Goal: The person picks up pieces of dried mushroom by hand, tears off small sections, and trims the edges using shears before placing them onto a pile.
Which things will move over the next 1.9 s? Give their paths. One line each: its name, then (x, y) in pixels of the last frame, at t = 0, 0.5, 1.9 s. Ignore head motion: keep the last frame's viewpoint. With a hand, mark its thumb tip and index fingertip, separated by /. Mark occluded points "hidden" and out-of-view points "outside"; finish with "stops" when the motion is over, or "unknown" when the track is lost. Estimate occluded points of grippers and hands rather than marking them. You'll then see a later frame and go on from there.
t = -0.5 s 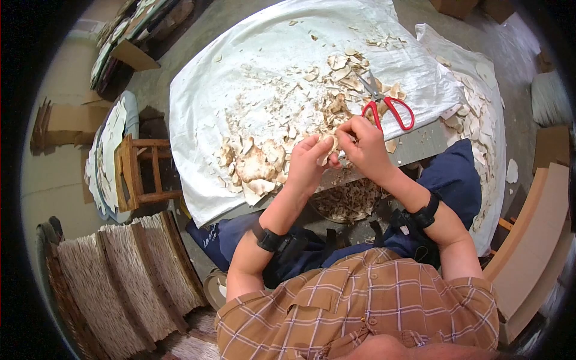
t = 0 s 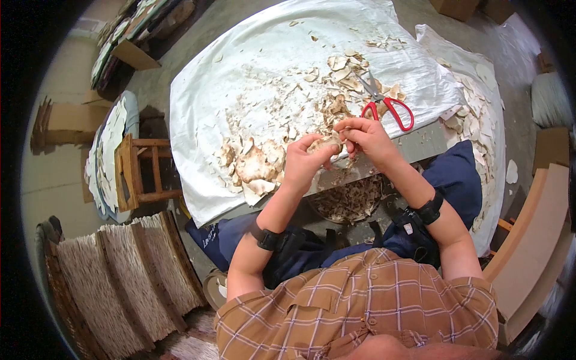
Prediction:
left hand: (334, 147)/(333, 143) (332, 144)/(329, 142) (325, 136)/(330, 136)
right hand: (343, 128)/(335, 130) (343, 142)/(340, 139) (352, 111)/(353, 98)

